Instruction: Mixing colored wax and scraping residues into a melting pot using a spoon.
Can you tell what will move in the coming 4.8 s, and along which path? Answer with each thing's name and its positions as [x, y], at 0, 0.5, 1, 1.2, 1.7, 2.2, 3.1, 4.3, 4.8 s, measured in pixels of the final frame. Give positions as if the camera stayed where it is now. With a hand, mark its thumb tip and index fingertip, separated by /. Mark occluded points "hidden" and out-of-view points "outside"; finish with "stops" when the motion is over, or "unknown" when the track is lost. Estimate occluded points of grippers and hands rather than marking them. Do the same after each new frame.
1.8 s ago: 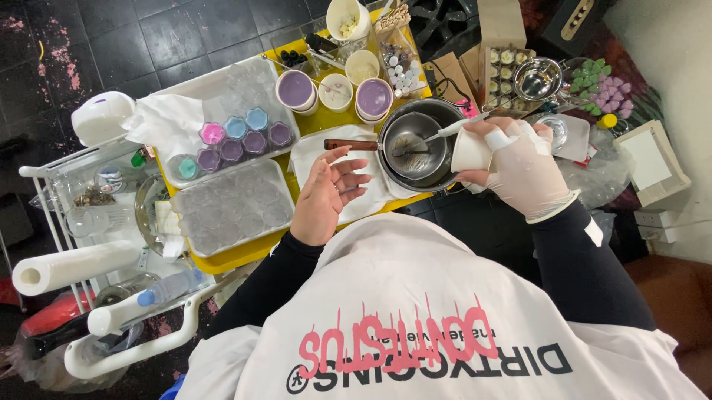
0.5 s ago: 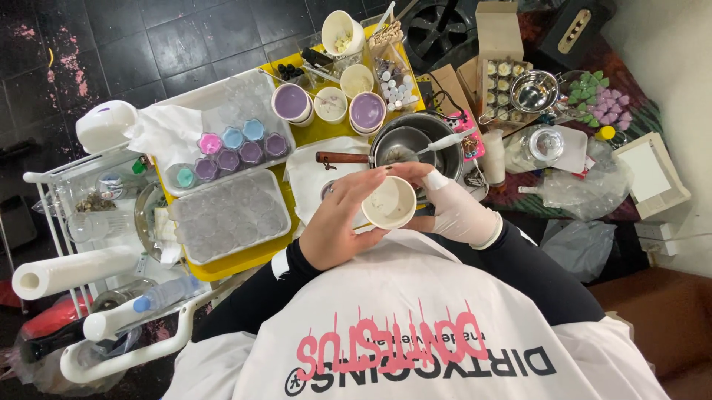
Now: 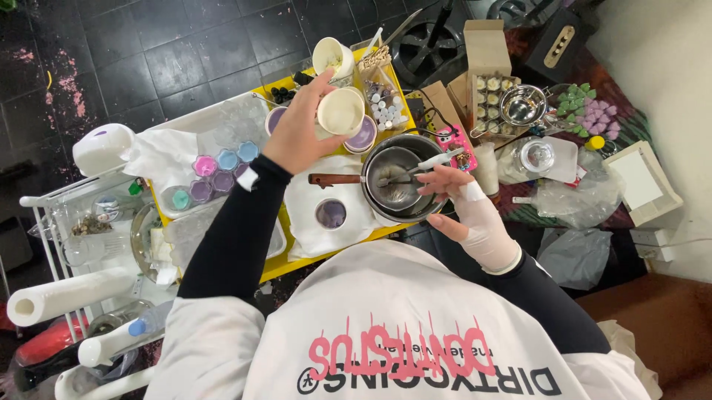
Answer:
empty white paper cup: [340, 112] [361, 123] [372, 120] stops
crumpled white tissue: [161, 156] [161, 156] [161, 156] [181, 149] [171, 156] [133, 124] [260, 224] [166, 152] [181, 148]
left hand: [345, 139]/[329, 70] [354, 149]/[359, 82] [228, 154]/[213, 137] [186, 153]/[164, 142] [161, 157]/[149, 146] [123, 138]/[118, 143] [273, 234]/[266, 221] [164, 152]/[137, 154] [260, 189]/[224, 159]
right hand: [429, 221]/[434, 169] [447, 226]/[448, 186] [406, 218]/[402, 200] [380, 229]/[374, 212] [366, 223]/[359, 206] [337, 225]/[334, 206] [261, 238]/[263, 225] [350, 242]/[352, 240] [421, 260]/[415, 272]

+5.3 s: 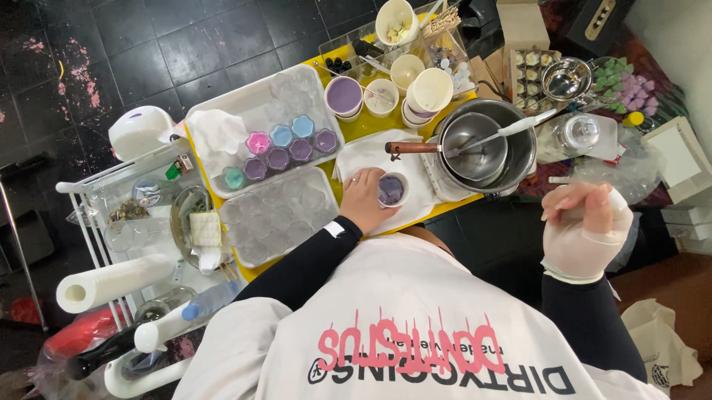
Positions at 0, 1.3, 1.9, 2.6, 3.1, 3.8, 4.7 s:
paper cup with purple wax residue: [390, 190] [422, 184] [436, 193] [431, 194] [460, 184] [469, 172] [466, 164]
metal spoon with white handle: [503, 132] [503, 132] [503, 132] [522, 122] [523, 188] [512, 137] [512, 138]
left hand: [397, 207]/[383, 172] [425, 187]/[392, 159] [421, 223]/[404, 161] [387, 177]/[413, 168] [411, 154]/[450, 160] [425, 145]/[463, 148] [428, 138]/[451, 158]
right hand: [609, 194]/[568, 213] [595, 118]/[567, 146] [527, 120]/[542, 93] [561, 104]/[542, 112] [572, 220]/[561, 198] [564, 102]/[536, 114] [561, 101]/[534, 117]

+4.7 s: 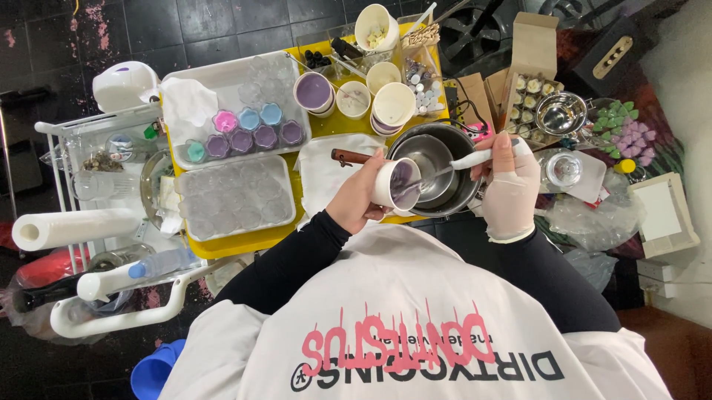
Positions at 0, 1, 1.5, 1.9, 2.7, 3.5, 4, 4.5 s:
paper cup with purple wax residue: [398, 184] [395, 178] [394, 176] [391, 187] [388, 198] [389, 194] [375, 183] [366, 193]
metal spoon with white handle: [455, 166] [491, 151] [491, 148] [459, 197] [431, 181] [431, 178] [474, 154] [452, 172]
left hand: [378, 150]/[401, 174] [385, 158]/[398, 160] [367, 152]/[395, 149] [370, 158]/[402, 151] [367, 169]/[401, 171] [361, 166]/[397, 164] [348, 164]/[378, 151] [347, 174]/[372, 145]
right hand: [508, 137]/[483, 149] [542, 133]/[517, 140] [548, 139]/[525, 142] [520, 218]/[510, 196] [467, 172]/[460, 171] [480, 151]/[462, 160] [540, 134]/[512, 141] [476, 182]/[474, 175]

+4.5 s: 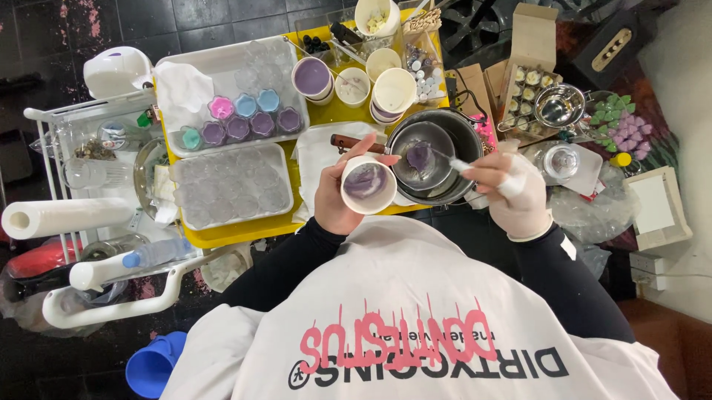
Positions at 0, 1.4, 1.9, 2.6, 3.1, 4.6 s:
paper cup with purple wax residue: [367, 184] [379, 193] [385, 186] [440, 158] [465, 156] [501, 171]
metal spoon with white handle: [455, 163] [417, 184] [432, 181] [500, 168] [518, 177] [535, 185]
left hand: [347, 165]/[373, 136] [352, 158]/[379, 167] [357, 148]/[390, 156] [431, 131]/[450, 136] [466, 131]/[477, 137] [508, 149]/[510, 143]
right hand: [479, 174]/[477, 166] [442, 192]/[446, 187] [470, 203]/[469, 191] [545, 190]/[537, 181] [556, 202]/[549, 192] [573, 212]/[564, 202]

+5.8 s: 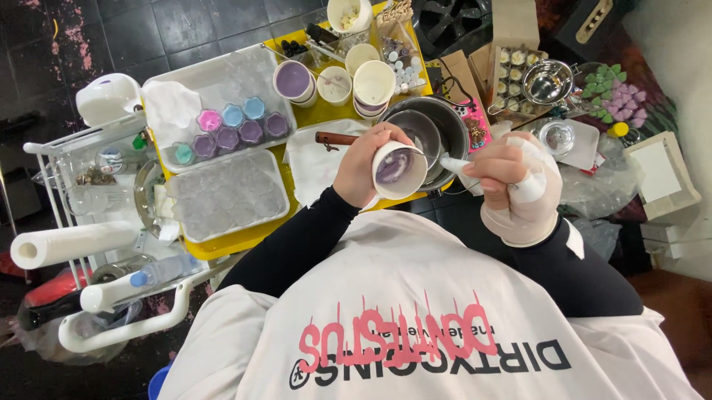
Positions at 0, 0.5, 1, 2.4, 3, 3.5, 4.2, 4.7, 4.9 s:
paper cup with purple wax residue: [398, 170] [388, 188] [382, 184] [382, 172] [382, 181] [383, 173] stops
metal spoon with white handle: [443, 161] [407, 170] [395, 167] [408, 193] [400, 189] [407, 188] [401, 183] stops
left hand: [384, 134]/[402, 143] [376, 149]/[396, 162] [372, 147]/[392, 161] [362, 142]/[393, 164] [367, 151]/[390, 171] [364, 148]/[392, 164] [361, 152]/[384, 150] stops
right hand: [475, 171]/[478, 171] [443, 160]/[442, 158] [438, 172]/[434, 165] [439, 249]/[430, 221] [414, 236]/[412, 211] [429, 217]/[432, 199] [416, 208]/[417, 198] [422, 218]/[424, 203] [416, 215]/[418, 203]

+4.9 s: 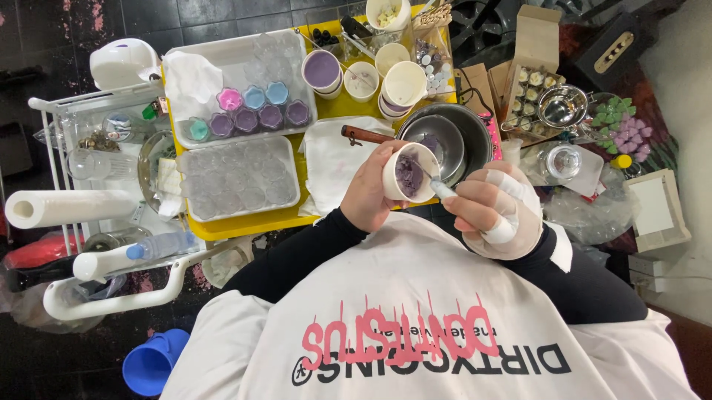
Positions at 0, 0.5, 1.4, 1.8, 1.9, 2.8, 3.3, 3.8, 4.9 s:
paper cup with purple wax residue: [412, 173] [410, 172] [419, 179] [419, 181] [424, 186] [408, 177] [407, 180] [405, 180] [438, 148]
metal spoon with white handle: [436, 184] [437, 186] [448, 188] [465, 188] [449, 191] [455, 163] [456, 194] [445, 195] [481, 140]
left hand: [385, 149]/[409, 146] [381, 149]/[407, 144] [392, 153]/[419, 152] [393, 154]/[420, 155] [401, 160]/[426, 162] [378, 154]/[405, 149] [372, 147]/[405, 149] [369, 144]/[403, 148] [422, 122]/[439, 125]
right hand: [445, 217]/[450, 205] [451, 221]/[456, 207] [457, 231]/[464, 213] [479, 224]/[488, 205] [457, 227]/[464, 209] [511, 136]/[490, 146] [484, 254]/[485, 223] [465, 249]/[467, 222] [525, 151]/[514, 148]

